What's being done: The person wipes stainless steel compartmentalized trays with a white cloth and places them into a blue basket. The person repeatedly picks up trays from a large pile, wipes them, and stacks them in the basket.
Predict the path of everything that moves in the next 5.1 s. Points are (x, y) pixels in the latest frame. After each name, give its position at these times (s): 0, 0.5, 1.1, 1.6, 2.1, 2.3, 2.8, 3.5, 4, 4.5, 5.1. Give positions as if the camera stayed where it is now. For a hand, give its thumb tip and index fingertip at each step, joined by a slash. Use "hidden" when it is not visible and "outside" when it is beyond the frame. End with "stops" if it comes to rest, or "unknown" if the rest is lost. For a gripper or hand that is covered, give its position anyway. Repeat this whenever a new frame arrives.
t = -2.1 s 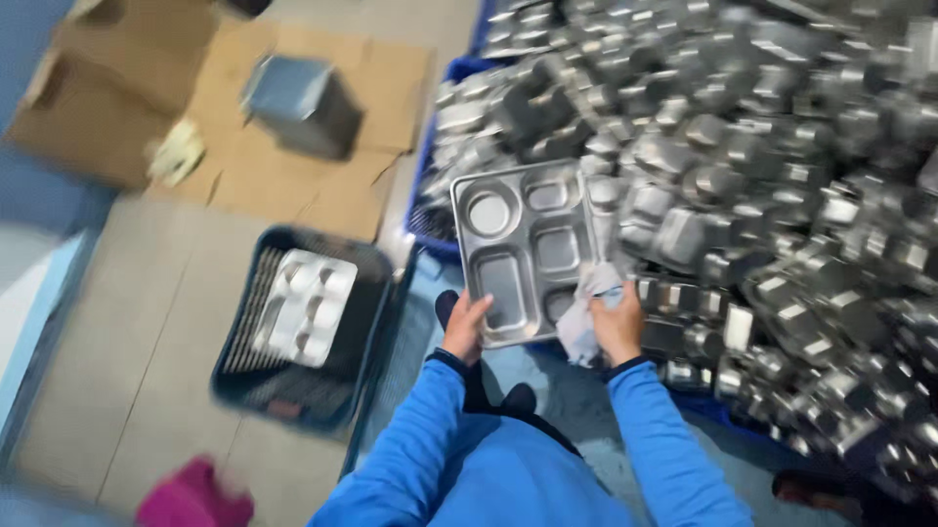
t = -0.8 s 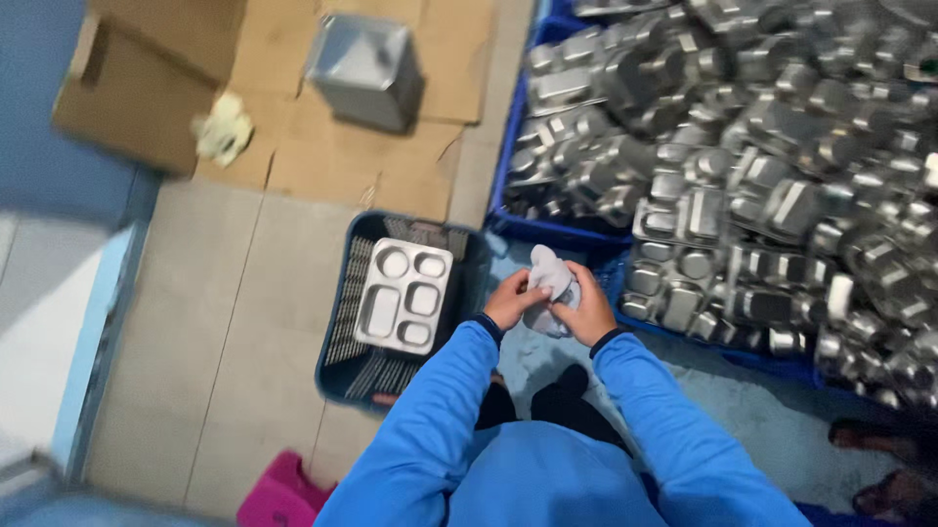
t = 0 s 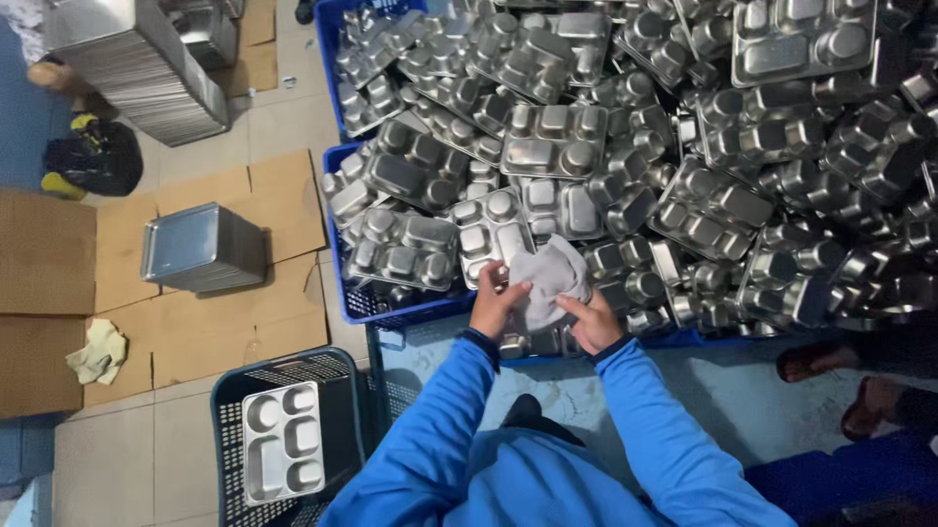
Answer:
white cloth: (548, 281) (566, 251) (514, 182) (557, 204) (544, 243) (578, 229) (651, 136) (714, 193) (601, 169) (677, 168) (693, 190)
steel compartment tray: (624, 190) (624, 190) (624, 190) (624, 190) (627, 194) (623, 180) (578, 186) (591, 237) (632, 194) (582, 223) (571, 199)
left hand: (527, 288)/(511, 264) (536, 255)/(532, 245) (516, 198)/(520, 164) (540, 138)/(544, 150) (580, 118)/(584, 132) (549, 118)/(555, 127) (471, 131)/(496, 131) (521, 126)/(548, 138) (568, 181)/(564, 179) (509, 188)/(517, 212) (541, 256)/(524, 223)
right hand: (560, 299)/(557, 272) (594, 264)/(606, 243) (541, 200)/(532, 198) (569, 206)/(566, 199) (559, 245)/(557, 242) (591, 232)/(594, 221) (684, 118)/(680, 115) (745, 170)/(726, 175) (584, 224)/(613, 172) (662, 182)/(663, 164) (667, 194)/(678, 172)

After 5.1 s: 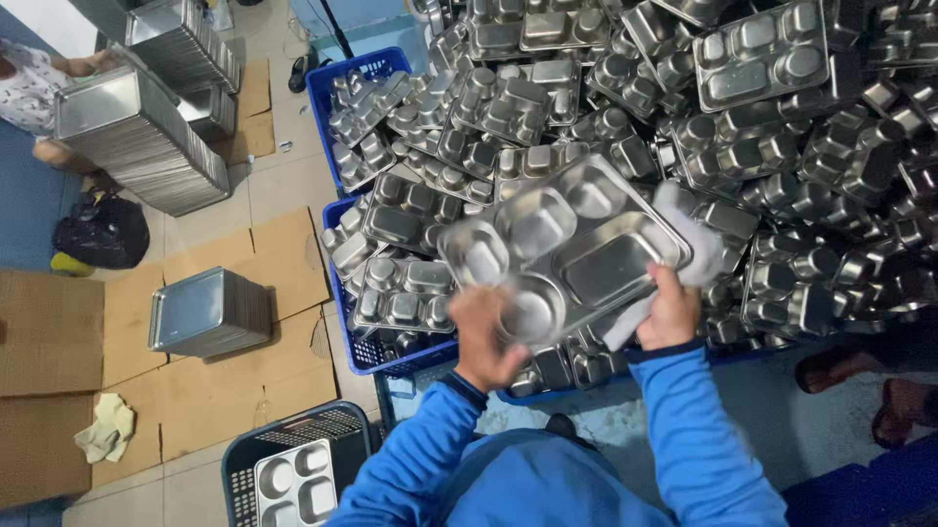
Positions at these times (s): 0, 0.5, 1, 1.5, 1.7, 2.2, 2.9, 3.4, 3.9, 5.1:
white cloth: (683, 256) (680, 310) (653, 228) (667, 262) (621, 284) (584, 328) (496, 286) (411, 418) (354, 506) (546, 292)
steel compartment tray: (564, 252) (557, 255) (563, 284) (535, 266) (550, 248) (558, 265) (441, 330) (339, 446) (246, 491) (305, 407)
left hand: (526, 346)/(506, 310) (479, 314)/(503, 296) (509, 354)/(528, 295) (478, 328)/(495, 291) (486, 320)/(496, 289) (506, 318)/(516, 283) (418, 382)/(433, 350) (257, 493)/(270, 485) outside (518, 311)/(490, 291)
right hand: (656, 262)/(666, 237) (655, 290)/(664, 271) (560, 332)/(586, 270) (657, 261)/(668, 238) (539, 338)/(571, 309) (566, 317)/(567, 305) (527, 272)/(513, 259) (379, 398)/(373, 384) (312, 478)/(327, 462) (571, 289)/(556, 279)

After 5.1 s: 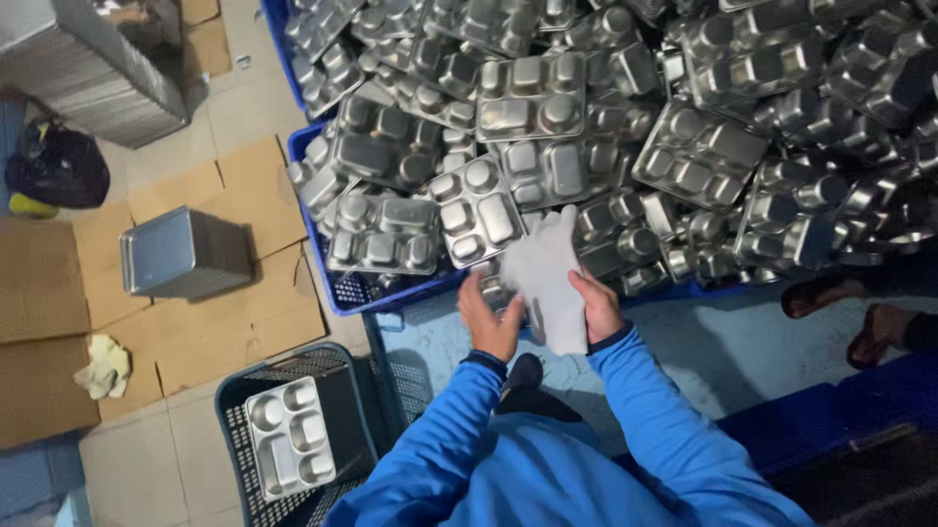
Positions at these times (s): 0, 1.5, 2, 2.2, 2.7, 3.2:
white cloth: (545, 278) (545, 197) (549, 204) (591, 167) (606, 162) (627, 161)
steel compartment tray: (531, 97) (498, 21) (491, 34) (499, 45) (596, 0) (525, 100)
left hand: (515, 298)/(481, 277) (461, 70)/(459, 86) (464, 93)/(470, 102) (456, 119)/(475, 134) (520, 144)/(555, 138) (468, 93)/(440, 47)
right hand: (575, 275)/(556, 262) (579, 197)/(569, 196) (573, 207)/(574, 196) (609, 163)/(606, 151) (626, 143)/(634, 133) (621, 164)/(625, 159)

